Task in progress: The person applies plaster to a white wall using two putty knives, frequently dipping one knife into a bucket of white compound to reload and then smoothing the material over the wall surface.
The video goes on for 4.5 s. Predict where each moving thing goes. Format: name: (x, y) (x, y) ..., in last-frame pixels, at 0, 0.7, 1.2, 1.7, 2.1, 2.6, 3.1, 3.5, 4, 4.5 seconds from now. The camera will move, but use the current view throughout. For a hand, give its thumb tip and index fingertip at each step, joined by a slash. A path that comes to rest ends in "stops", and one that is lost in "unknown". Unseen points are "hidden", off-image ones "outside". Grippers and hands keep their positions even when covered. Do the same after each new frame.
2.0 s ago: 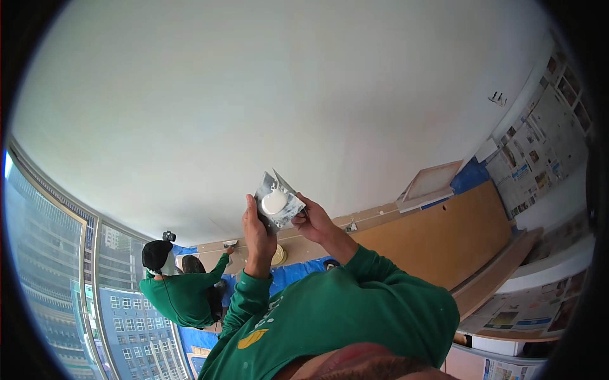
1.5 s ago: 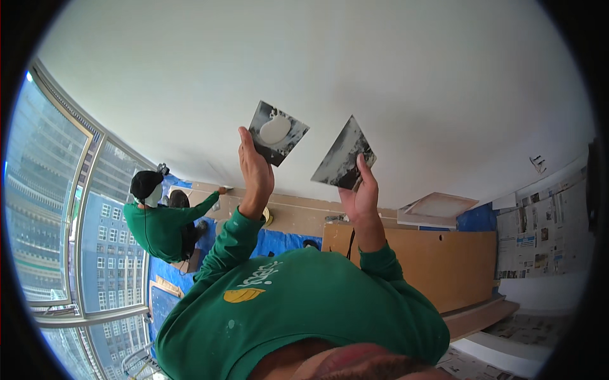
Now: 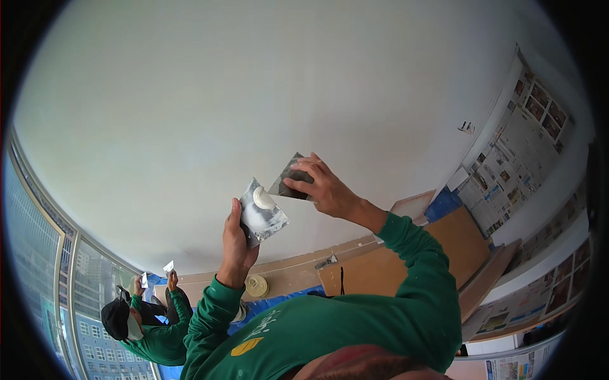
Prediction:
smaller steel putty knife: (261, 213) (262, 195) (244, 241) (234, 252) (230, 256) (231, 256) (242, 241) (244, 212) (231, 215) (233, 230)
wide steel putty knife: (293, 179) (293, 202) (327, 27) (299, 2) (306, 57) (300, 144) (289, 184) (259, 207) (297, 35) (295, 24)
left hand: (230, 200)/(253, 195) (267, 219)/(262, 192) (224, 238)/(237, 232) (216, 250)/(227, 245) (212, 250)/(224, 247) (212, 250)/(225, 247) (221, 236)/(235, 233) (228, 198)/(247, 198) (205, 205)/(224, 201) (211, 221)/(228, 218)
right hand: (311, 191)/(289, 182) (303, 181)/(296, 186) (332, 37)/(326, 24) (310, 7)/outside (317, 68)/(302, 51) (305, 154)/(296, 138) (294, 192)/(289, 180) (270, 220)/(251, 210) (308, 46)/(292, 31) (309, 29)/(298, 13)

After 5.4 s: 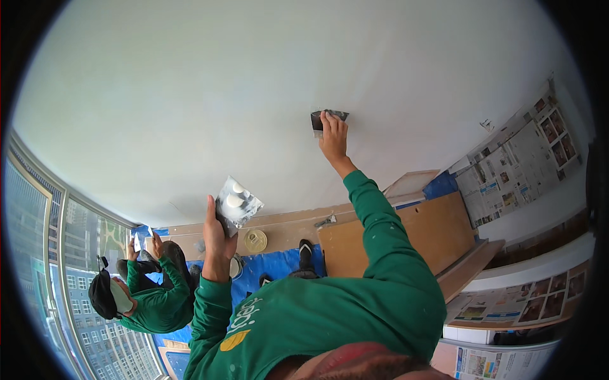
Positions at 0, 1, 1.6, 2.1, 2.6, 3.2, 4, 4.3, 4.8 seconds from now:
smaller steel putty knife: (236, 205) (234, 204) (227, 232) (216, 249) (227, 264) (231, 241) (243, 203) (246, 207) (220, 196)
wide steel putty knife: (325, 121) (268, 209) outside outside (357, 8) (310, 124) (272, 221) (275, 167) (263, 211)
left hand: (209, 196)/(228, 190) (237, 248)/(232, 202) (222, 242)/(222, 228) (207, 261)/(213, 249) (212, 276)/(221, 258) (221, 250)/(226, 240) (216, 192)/(243, 187) (205, 197)/(233, 188) (235, 231)/(225, 204)
right hand: (326, 130)/(323, 113) (281, 187)/(271, 192) outside outside (366, 33)/(356, 1) (313, 135)/(307, 116) (279, 231)/(266, 219) (291, 175)/(276, 167) (279, 188)/(263, 192)

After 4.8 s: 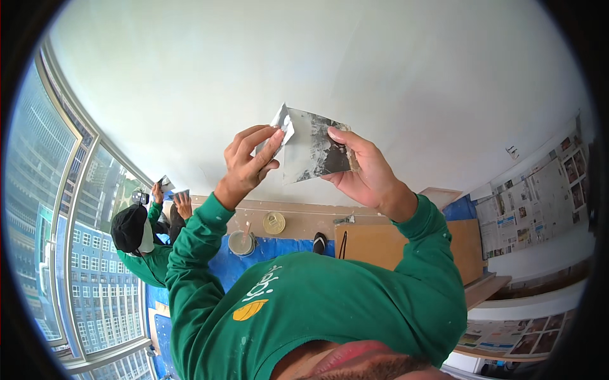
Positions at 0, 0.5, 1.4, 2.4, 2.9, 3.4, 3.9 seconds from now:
smaller steel putty knife: (281, 125) (257, 194) (253, 203) (259, 199) (276, 180) (260, 166) (260, 169)
wide steel putty knife: (316, 145) outside outside (324, 123) (302, 180) (299, 169) (355, 21)
left hand: (284, 162)/(284, 132) (260, 205)/(262, 188) (248, 211)/(251, 197) (247, 201)/(255, 196) (255, 164)/(279, 163) (257, 202)/(253, 164) (257, 184)/(258, 168)
right hand: (334, 127)/(319, 130) outside (389, 13)/outside (329, 134)/(325, 119) (305, 193)/(295, 182) (320, 149)/(304, 147) (363, 24)/(357, 11)

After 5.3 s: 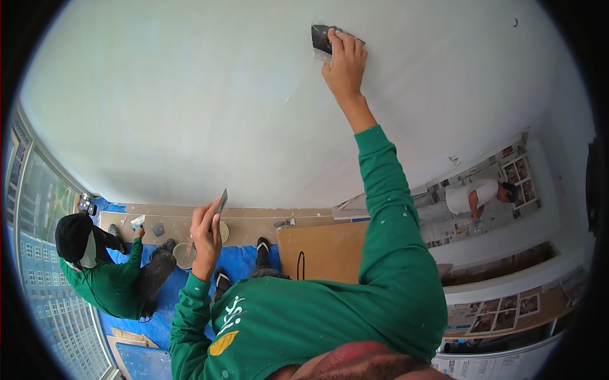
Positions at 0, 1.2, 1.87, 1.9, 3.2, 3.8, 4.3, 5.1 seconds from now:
smaller steel putty knife: (222, 202) (224, 178) (273, 145) (269, 150) (208, 217) (216, 204) (212, 211) (224, 187)
wide steel putty knife: (329, 41) (278, 210) (294, 164) (287, 168) outside (310, 26) (274, 102) (255, 203)
left hand: (216, 214)/(216, 199) (200, 174)/(226, 171) (259, 220)/(257, 145) (259, 221)/(257, 150) (202, 224)/(204, 218) (209, 211)/(211, 206) (206, 217)/(208, 212) (214, 181)/(234, 184)
right hand: (332, 57)/(331, 33) (276, 221)/(274, 209) (319, 147)/(298, 145) (315, 147)/(294, 146) outside (317, 39)/(316, 19) (276, 115)/(275, 95) (258, 224)/(249, 208)

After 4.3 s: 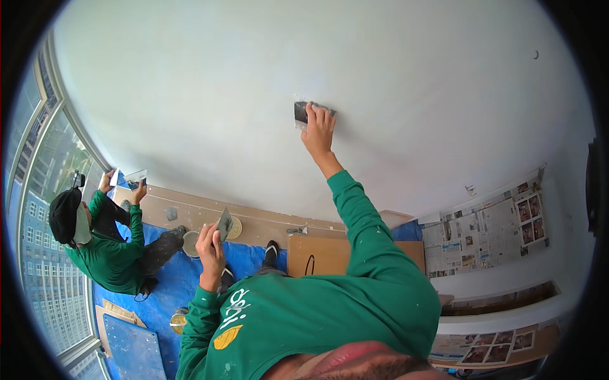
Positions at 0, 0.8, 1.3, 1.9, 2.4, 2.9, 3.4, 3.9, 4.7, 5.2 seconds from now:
smaller steel putty knife: (224, 224) (241, 206) (260, 193) (278, 179) (268, 181) (246, 255) (200, 353) (203, 378) (214, 379) (188, 324)
wide steel putty knife: (308, 112) (274, 235) (341, 184) (301, 195) (302, 175) (226, 211) (219, 303) (206, 345) (195, 326) (223, 297)
left hand: (216, 230)/(218, 223) (230, 199)/(252, 203) (239, 182)/(252, 175) (252, 172)/(266, 168) (248, 184)/(253, 174) (249, 249)/(254, 256) (198, 374)/(197, 351) outside/(217, 374) outside/(208, 377) (179, 343)/(184, 325)
right hand: (309, 126)/(310, 104) (274, 256)/(267, 242) (349, 195)/(346, 179) (306, 192)/(299, 185) (287, 181)/(291, 189) (236, 190)/(219, 198) (226, 301)/(209, 283) (208, 343)/(195, 331) (210, 323)/(195, 315) (236, 297)/(221, 295)

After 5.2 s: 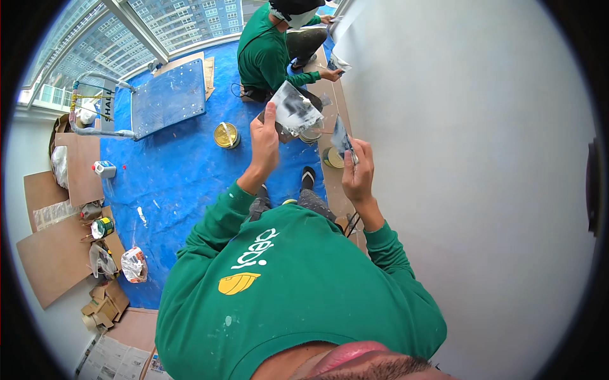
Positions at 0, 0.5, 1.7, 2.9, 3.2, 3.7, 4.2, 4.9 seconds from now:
smaller steel putty knife: (294, 111) (315, 131) (302, 137) (286, 140) (294, 133) (308, 127) (310, 126) (303, 127)
wide steel putty knife: (342, 139) (323, 125) (293, 133) (272, 133) (282, 126) (300, 116) (303, 115) (296, 114)
wooden stirring stick: (326, 132) (326, 132) (326, 132) (324, 139) (336, 140) (335, 140) (337, 143) (341, 139)
left hand: (270, 103)/(288, 108) (304, 126)/(307, 137) (290, 134)/(296, 137) (279, 133)/(279, 146) (289, 126)/(285, 136) (302, 117)/(300, 129) (306, 117)/(305, 127) (300, 117)/(296, 128)
right hand: (344, 151)/(344, 136) (328, 135)/(325, 126) (315, 134)/(315, 132) (335, 141)/(332, 144) (352, 141)/(348, 145) (357, 152)/(354, 147) (360, 166)/(357, 152) (358, 157)/(357, 147)

